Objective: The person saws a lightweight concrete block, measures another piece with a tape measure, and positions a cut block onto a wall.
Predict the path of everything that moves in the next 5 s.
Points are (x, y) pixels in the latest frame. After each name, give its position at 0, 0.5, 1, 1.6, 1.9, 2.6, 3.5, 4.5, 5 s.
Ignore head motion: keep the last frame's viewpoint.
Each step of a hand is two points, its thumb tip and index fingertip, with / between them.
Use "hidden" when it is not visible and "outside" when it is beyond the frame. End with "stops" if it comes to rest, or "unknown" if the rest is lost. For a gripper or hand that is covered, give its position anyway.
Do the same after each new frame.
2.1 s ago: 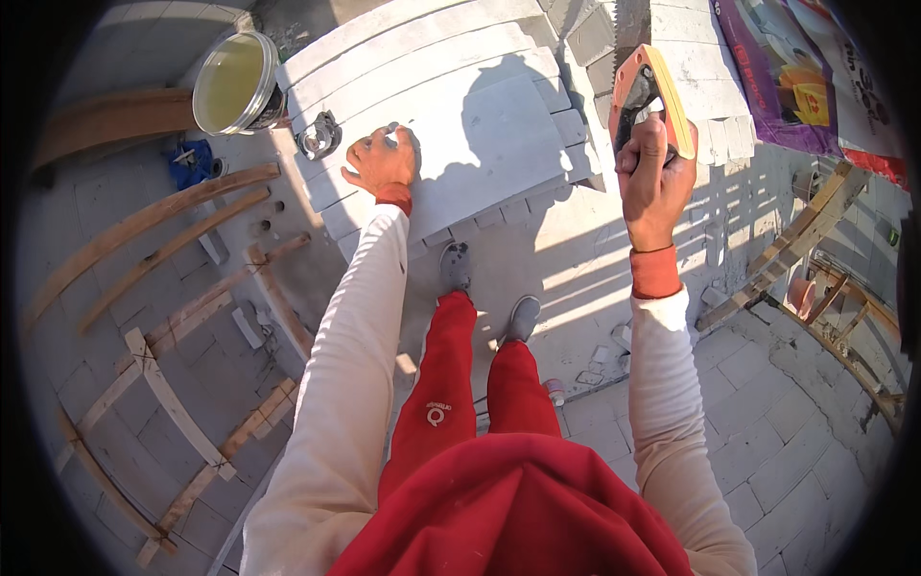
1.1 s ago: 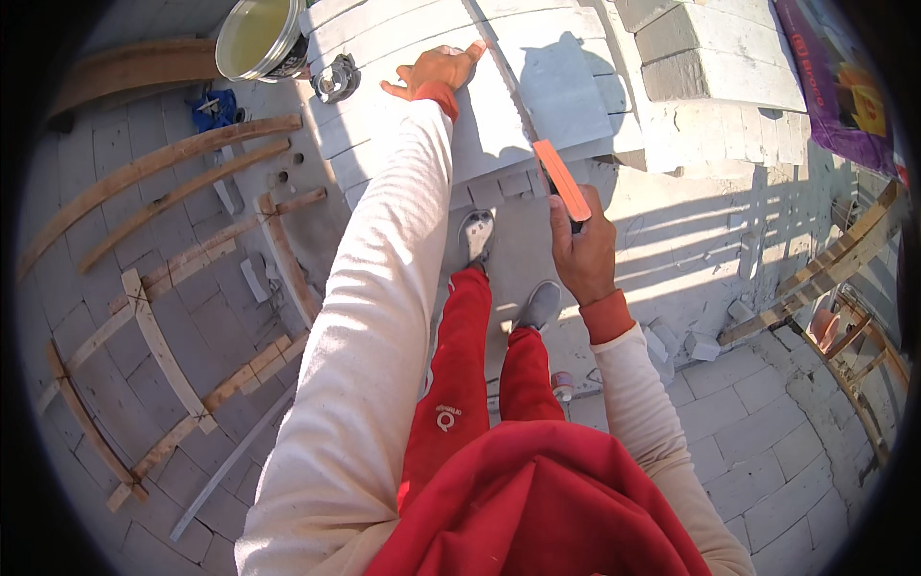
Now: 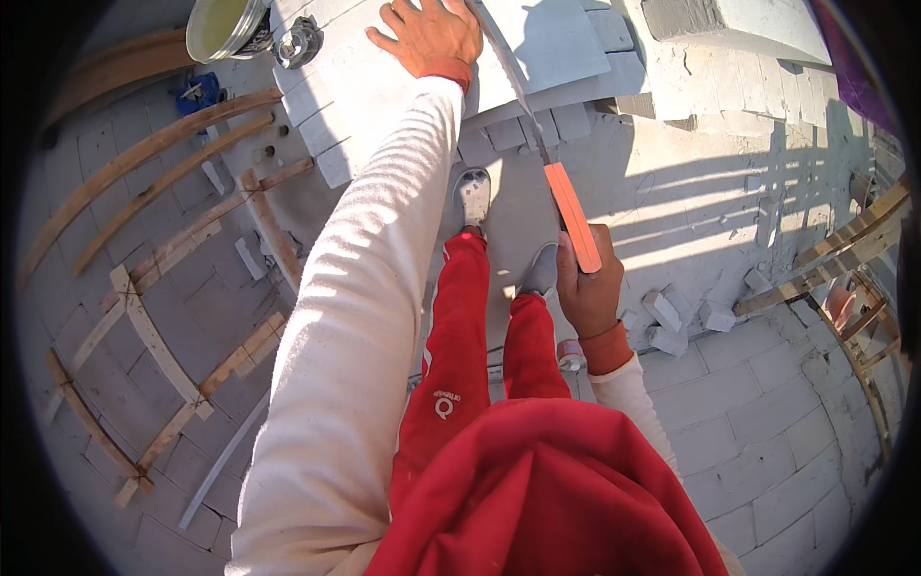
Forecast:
hand saw with orange handle: (544, 148) (535, 154) (544, 169) (529, 139) (539, 140) (552, 155) (530, 148) (467, 102) (471, 76)
white lightweight concrete block: (492, 58) (482, 56) (487, 57) (484, 59) (493, 55) (495, 59) (452, 49) (437, 33) (447, 30)
left hand: (461, 7)/outside (447, 5)/outside (446, 5)/outside (452, 14)/(425, 1) (460, 4)/outside (460, 18)/(431, 1) (415, 123)/(428, 40) (391, 115)/(422, 24) (394, 109)/(428, 17)
right hand: (556, 234)/(568, 231) (550, 245)/(563, 241) (560, 258)/(570, 255) (551, 226)/(561, 225) (555, 229)/(567, 230) (570, 239)/(579, 243) (558, 235)/(571, 189) (487, 224)/(515, 169) (487, 185)/(517, 138)

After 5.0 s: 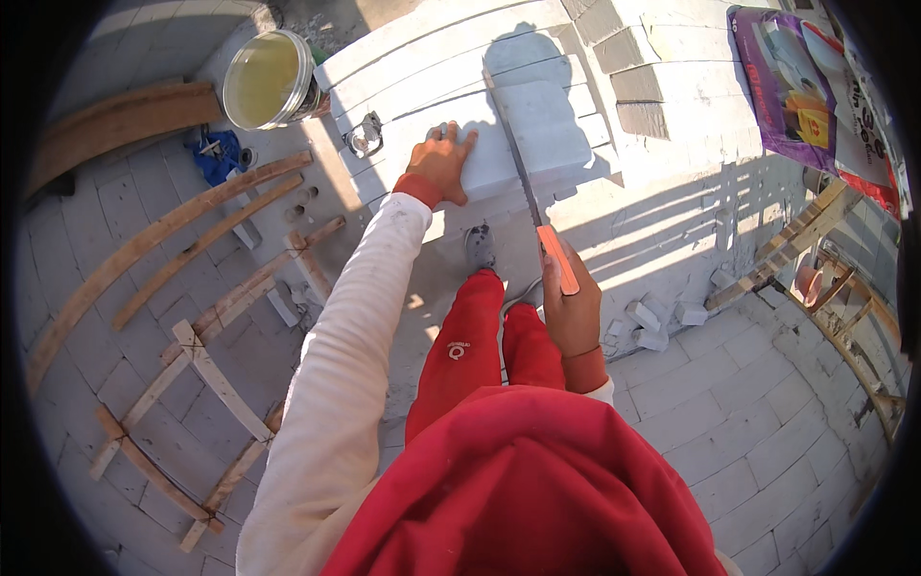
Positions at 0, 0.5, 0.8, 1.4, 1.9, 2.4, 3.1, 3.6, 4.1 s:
hand saw with orange handle: (534, 210) (530, 216) (535, 204) (534, 237) (541, 273) (538, 252) (539, 267) (547, 275) (537, 204)
left hand: (456, 202)/(474, 131) (456, 210)/(473, 140) (459, 204)/(476, 134) (451, 199)/(470, 128) (445, 202)/(463, 132) (448, 203)/(465, 131) (443, 196)/(461, 129) (440, 194)/(461, 123) (452, 184)/(472, 119)
right hand: (549, 270)/(556, 242) (535, 271)/(547, 242) (540, 260)/(551, 233) (546, 296)/(555, 267) (552, 336)/(565, 302) (548, 308)/(559, 277) (551, 330)/(560, 299) (559, 324)/(567, 295) (550, 262)/(559, 235)

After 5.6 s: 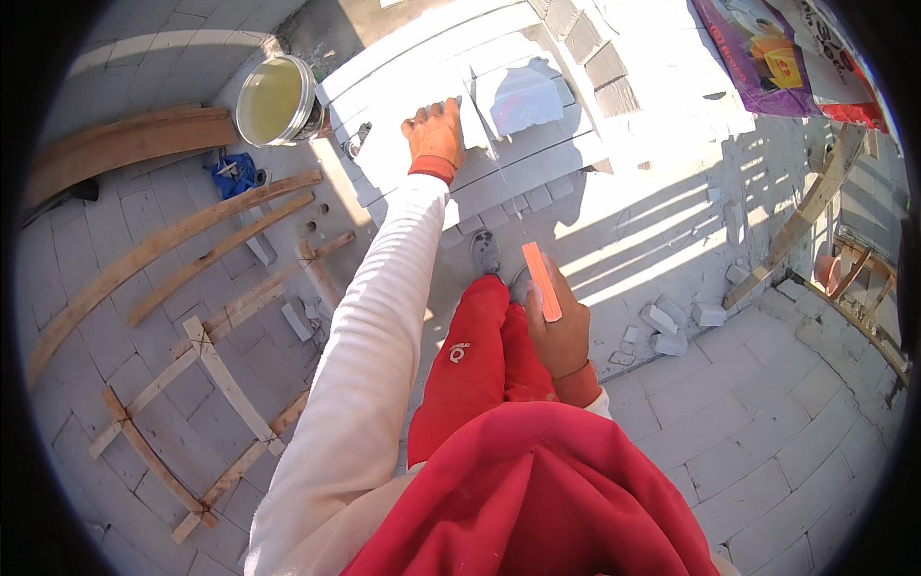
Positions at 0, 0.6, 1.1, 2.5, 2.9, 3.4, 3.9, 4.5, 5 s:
hand saw with orange handle: (521, 223) (524, 248) (509, 182) (505, 164) (503, 189) (519, 220) (517, 241) (512, 176) (511, 181)
white lightweight concrete block: (466, 121) (462, 120) (472, 116) (474, 120) (474, 140) (476, 147) (473, 152) (484, 153) (481, 151)
left hand: (451, 147)/(453, 110) (444, 146)/(445, 117) (453, 132)/(452, 100) (456, 140)/(457, 101) (459, 159)/(466, 130) (479, 195)/(482, 159) (470, 164)/(443, 107) (480, 165)/(459, 114) (474, 161)/(453, 111)
right hand: (532, 286)/(544, 252) (540, 311)/(549, 282) (519, 231)/(528, 207) (515, 192)/(521, 172) (513, 231)/(522, 208) (530, 270)/(539, 248) (527, 295)/(539, 268) (524, 222)/(531, 203) (522, 219)/(528, 200)

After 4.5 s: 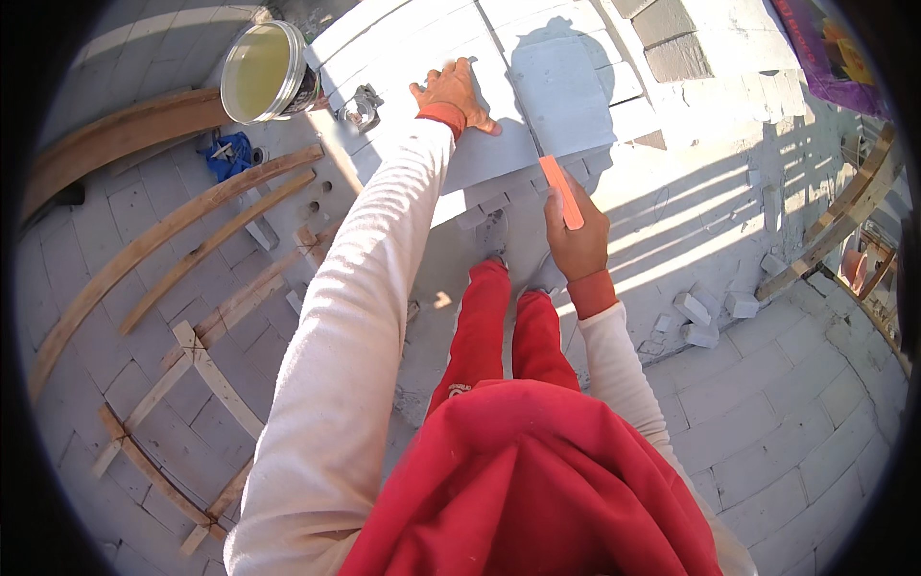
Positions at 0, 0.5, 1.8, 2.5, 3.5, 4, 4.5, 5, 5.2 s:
hand saw with orange handle: (538, 145) (537, 151) (550, 187) (555, 189) (491, 127) (481, 107) (495, 127) (499, 132) (496, 123)
white lightweight concrete block: (498, 118) (494, 115) (487, 142) (495, 141) (439, 88) (438, 95) (446, 96) (444, 109) (444, 103)
left hand: (494, 132)/(464, 74) (486, 127)/(457, 70) (473, 156)/(446, 99) (471, 147)/(436, 86) (450, 97)/(411, 45) (446, 99)/(408, 60) (454, 114)/(411, 66) stops
right hand: (556, 204)/(562, 179) (553, 200)/(560, 175) (562, 249)/(565, 226) (568, 256)/(578, 231) (515, 207)/(525, 175) (514, 185)/(520, 152) (523, 200)/(526, 167) (537, 188)/(535, 159) (535, 180)/(533, 152)

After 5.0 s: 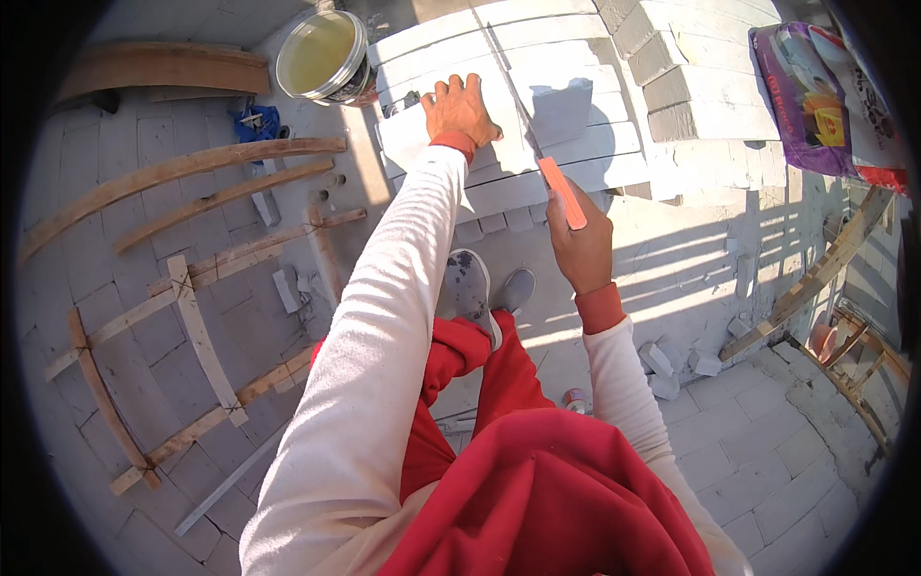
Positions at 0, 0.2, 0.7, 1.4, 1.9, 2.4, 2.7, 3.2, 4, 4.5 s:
hand saw with orange handle: (537, 147) (535, 141) (544, 150) (550, 198) (546, 151) (541, 121) (565, 224) (566, 202) (566, 213) (571, 219)
white lightweight concrete block: (489, 127) (490, 122) (493, 112) (478, 114) (493, 112) (501, 110) (472, 114) (478, 110) (469, 114) (470, 118)
left hand: (499, 134)/(475, 86) (498, 130)/(471, 83) (501, 121)/(469, 77) (496, 120)/(463, 74) (502, 120)/(471, 74) (505, 113)/(474, 69) (484, 119)/(452, 75) (487, 117)/(456, 74) (481, 114)/(452, 74) (471, 109)/(443, 77)
right hand: (557, 194)/(558, 175) (556, 189)/(557, 171) (565, 218)/(568, 196) (574, 244)/(576, 222) (561, 199)/(563, 183) (557, 171)/(559, 153) (584, 277)/(588, 248) (578, 241)/(580, 220) (588, 264)/(591, 237) (590, 267)/(592, 239)

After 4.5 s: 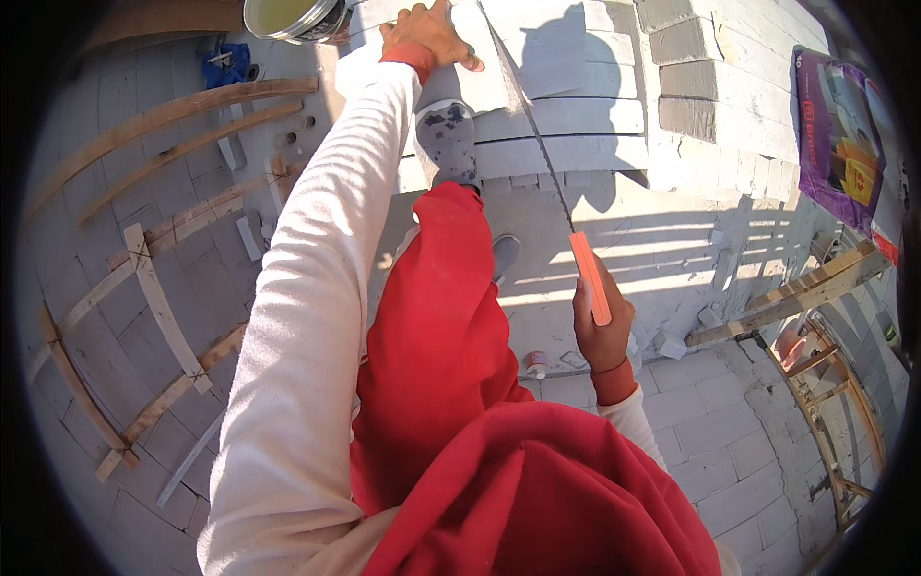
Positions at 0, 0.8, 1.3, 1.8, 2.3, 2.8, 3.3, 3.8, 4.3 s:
hand saw with orange handle: (566, 209) (540, 126) (538, 128) (545, 218) (551, 197) (560, 151) (555, 110) (552, 119) (548, 119)
white lightweight concrete block: (466, 69) (477, 69) (484, 68) (470, 65) (471, 62) (495, 61) (501, 59) (502, 59) (485, 54)
left hand: (468, 60)/(441, 20) (487, 64)/(451, 8) (489, 73)/(466, 7) (484, 68)/(463, 7) (485, 59)/outside (501, 64)/(481, 1) (505, 61)/(484, 1) (510, 70)/(487, 6) (489, 55)/(466, 7)
right hand: (577, 267)/(585, 236) (549, 174)/(556, 150) (544, 181)/(553, 156) (552, 276)/(563, 250) (557, 245)/(562, 225) (565, 194)/(565, 183) (555, 174)/(559, 167) (553, 179)/(561, 161) (553, 169)/(558, 155)

